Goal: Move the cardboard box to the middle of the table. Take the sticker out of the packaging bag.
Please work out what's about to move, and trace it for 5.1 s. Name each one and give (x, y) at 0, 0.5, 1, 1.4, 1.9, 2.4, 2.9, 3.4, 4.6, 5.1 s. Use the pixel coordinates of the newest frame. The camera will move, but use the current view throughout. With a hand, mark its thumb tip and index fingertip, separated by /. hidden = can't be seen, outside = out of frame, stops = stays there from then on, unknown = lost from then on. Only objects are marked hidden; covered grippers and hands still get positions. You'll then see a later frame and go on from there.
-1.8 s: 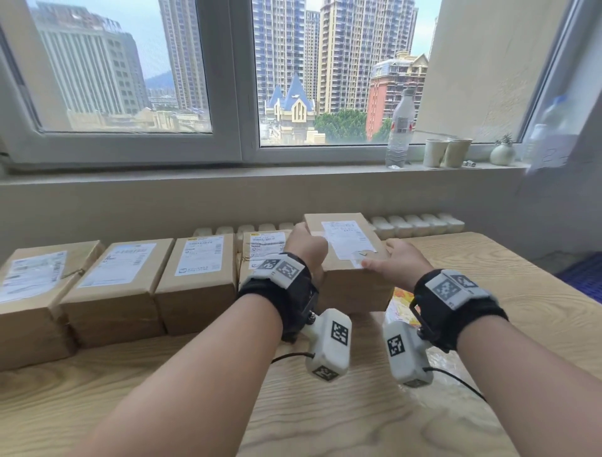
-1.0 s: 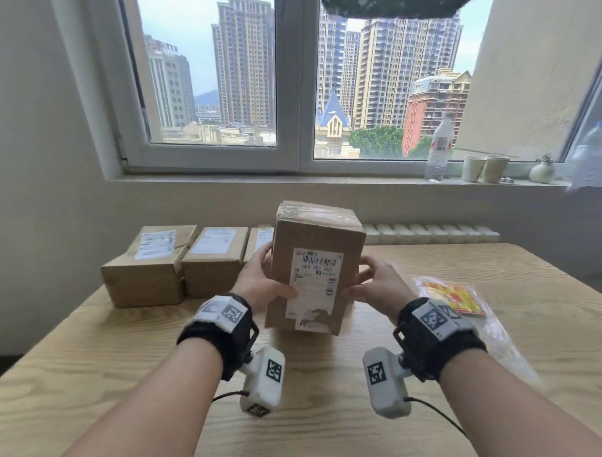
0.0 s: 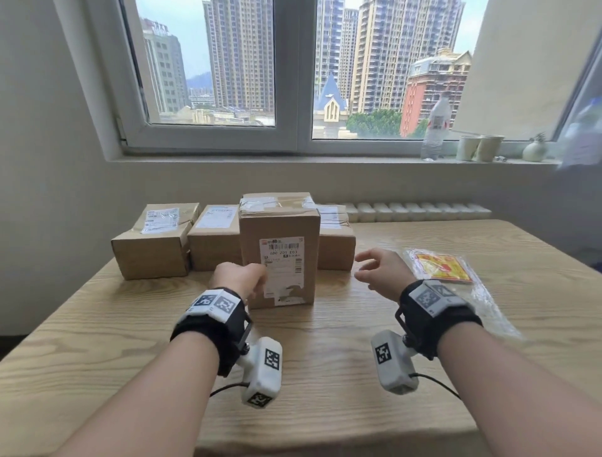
clear plastic bag of stickers: (451, 281) (451, 281) (435, 285) (413, 300) (392, 296) (400, 301) stops
left hand: (266, 277)/(266, 284) (374, 283)/(379, 290) (375, 285)/(371, 297) (349, 318)/(347, 295) (335, 307)/(335, 290) (364, 291)/(353, 290) (355, 291)/(358, 289) (359, 296)/(367, 293) (379, 295)/(367, 292) (345, 287)/(355, 292)
right hand: (355, 274)/(354, 260) (438, 334)/(435, 293) (392, 303)/(394, 308) (370, 314)/(377, 304) (393, 295)/(391, 300) (412, 293)/(422, 278) (407, 314)/(430, 298) (417, 298)/(416, 298) (412, 290)/(410, 293) (414, 298)/(415, 297)

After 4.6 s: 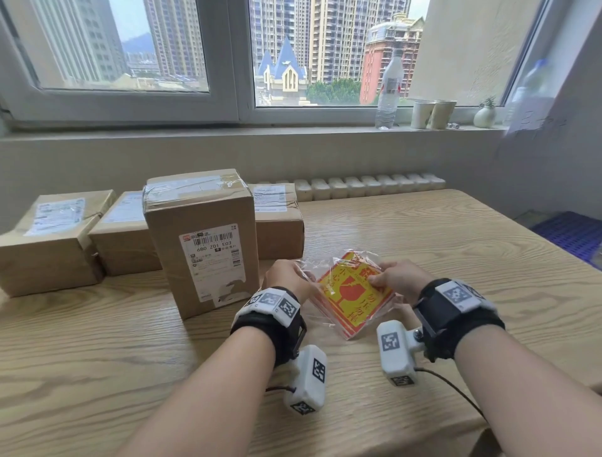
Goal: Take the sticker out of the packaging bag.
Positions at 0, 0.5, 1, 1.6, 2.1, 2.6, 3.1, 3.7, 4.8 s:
clear plastic bag of stickers: (351, 295) (347, 297) (348, 317) outside stops
red and yellow fragile sticker: (353, 291) (342, 294) (307, 301) (262, 299) (258, 299) (270, 302) (269, 307) (270, 304) (269, 301)
left hand: (330, 287)/(317, 285) (292, 281)/(303, 286) (274, 276)/(283, 275) (226, 259)/(227, 262) (224, 270)/(227, 273) (239, 259)/(245, 276) (238, 269)/(244, 273) (238, 266)/(243, 272) (237, 272)/(240, 277)
right hand: (367, 277)/(364, 279) (368, 284)/(370, 283) (359, 273)/(353, 256) (274, 266)/(261, 268) (260, 284)/(253, 280) (255, 272)/(242, 265) (253, 274)/(238, 265) stops

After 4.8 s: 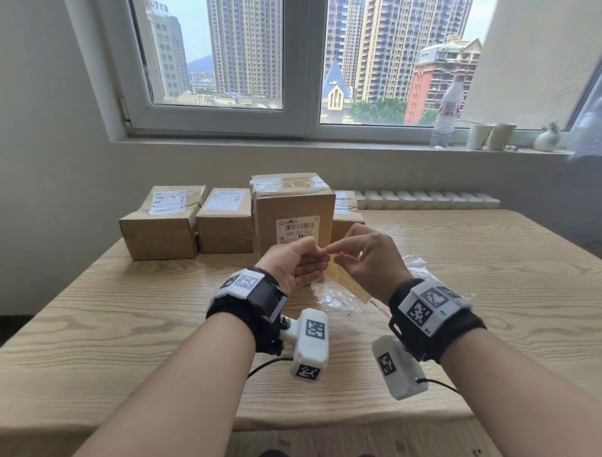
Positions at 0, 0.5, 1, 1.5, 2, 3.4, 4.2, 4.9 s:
red and yellow fragile sticker: (346, 278) (347, 278) (346, 278) (342, 286) (341, 289) (332, 278) (367, 265) (365, 251)
white sticker backing paper: hidden hidden hidden hidden hidden hidden (320, 294) (280, 309)
left hand: (321, 252)/(325, 255) (324, 256)/(327, 258) (324, 255)/(326, 258) (327, 260)/(331, 260) (335, 263)/(335, 265) (333, 253)/(324, 263) (302, 299)/(296, 297) (288, 288)/(280, 280)
right hand: (332, 256)/(321, 247) (334, 255)/(323, 248) (335, 256)/(324, 250) (326, 255)/(324, 259) (337, 256)/(334, 261) (345, 256)/(342, 263) (404, 245)/(392, 249) (389, 232)/(381, 240)

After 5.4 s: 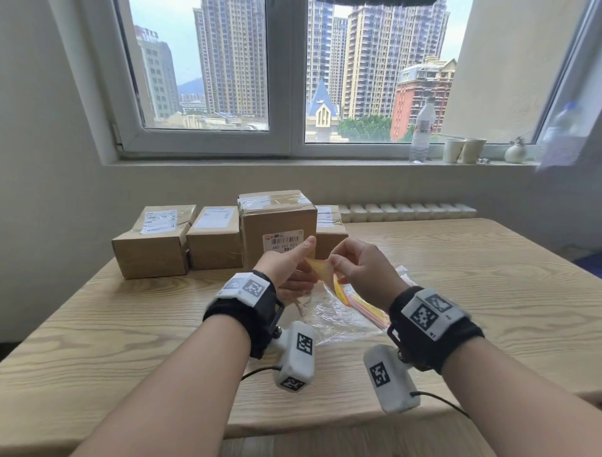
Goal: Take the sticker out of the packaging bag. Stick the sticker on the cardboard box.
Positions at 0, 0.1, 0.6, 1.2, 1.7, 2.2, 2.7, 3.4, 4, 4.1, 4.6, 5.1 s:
tall cardboard box with shipping label: (278, 238) (278, 238) (278, 238) (278, 238) (278, 238) (278, 238) (278, 238) (278, 238) (278, 238) (278, 238) (278, 242) (280, 221)
red and yellow fragile sticker: (325, 276) (324, 275) (313, 270) (298, 207) (277, 184) (275, 198) (275, 200) (276, 203) (274, 204) (274, 204) (276, 203) (279, 180)
left hand: (318, 240)/(313, 272) (316, 249)/(310, 268) (296, 273)/(300, 266) (275, 207)/(271, 206) (254, 184)/(244, 177) (254, 200)/(249, 192) (261, 197)/(255, 192) (260, 198)/(256, 196) (259, 202)/(253, 187) (263, 202)/(250, 185) (246, 193)/(248, 205) (249, 182)/(250, 190)
right hand: (332, 257)/(329, 263) (325, 261)/(323, 267) (334, 259)/(337, 256) (323, 201)/(331, 197) (299, 178)/(301, 177) (295, 192)/(293, 191) (291, 193)/(290, 192) (291, 196)/(290, 194) (286, 193)/(287, 188) (285, 195)/(290, 187) (293, 181)/(296, 217) (303, 174)/(303, 198)

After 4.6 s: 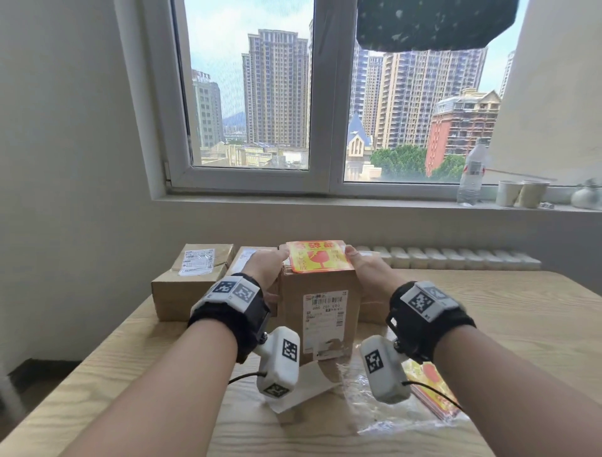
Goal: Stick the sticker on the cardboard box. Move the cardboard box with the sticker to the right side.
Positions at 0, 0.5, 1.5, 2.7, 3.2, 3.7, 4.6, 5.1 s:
tall cardboard box with shipping label: (320, 303) (325, 285) (441, 229) (434, 263) stops
small cardboard box with crumpled taped top: (372, 310) (372, 310) (372, 310) (372, 310) (372, 310) (368, 277) (373, 261) (315, 286)
red and yellow fragile sticker: (318, 256) (324, 235) (442, 191) (438, 226) stops
left hand: (288, 246)/(288, 257) (293, 238)/(292, 243) (407, 210)/(415, 202) (408, 258)/(405, 234) (360, 251)/(361, 237) (356, 274)/(349, 259) (366, 258)/(324, 245) (299, 310)/(287, 271)
right hand: (340, 236)/(338, 270) (352, 232)/(350, 257) (487, 210)/(466, 210) (468, 247)/(468, 247) (462, 251)/(454, 256) (390, 278)/(387, 289) (401, 285)/(405, 265) (348, 305)/(347, 286)

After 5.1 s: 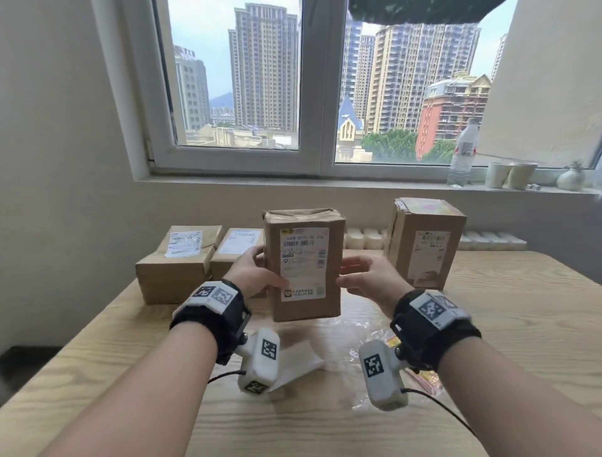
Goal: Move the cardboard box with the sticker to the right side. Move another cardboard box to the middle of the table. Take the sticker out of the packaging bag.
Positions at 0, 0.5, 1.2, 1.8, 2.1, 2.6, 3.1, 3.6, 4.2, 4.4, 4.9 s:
small cardboard box with crumpled taped top: (304, 266) (280, 290) stops
clear plastic bag of stickers: (409, 369) (409, 369) (409, 369) (425, 349) (410, 361) (416, 360) (422, 364) (427, 366) (405, 362) stops
red and yellow fragile sticker: hidden hidden hidden hidden hidden hidden (414, 365) (402, 357) (348, 331) (341, 327) (346, 324)
left hand: (288, 290)/(276, 252) (261, 310)/(252, 274) (299, 307)/(303, 309) (355, 337)/(355, 338) (365, 346)/(384, 344) (398, 355)/(385, 329) (389, 350)/(387, 348) (370, 336)/(367, 339) (338, 294)/(337, 298) (332, 285)/(330, 286) (312, 331)/(310, 331)
right hand: (338, 284)/(336, 266) (305, 291)/(312, 283) (381, 312)/(380, 310) (366, 364)/(376, 355) (385, 336)/(387, 347) (393, 308)/(397, 333) (401, 331)/(403, 344) (414, 341)/(413, 348) (392, 311)/(393, 307) (358, 308)/(357, 287) (362, 297)/(363, 306)

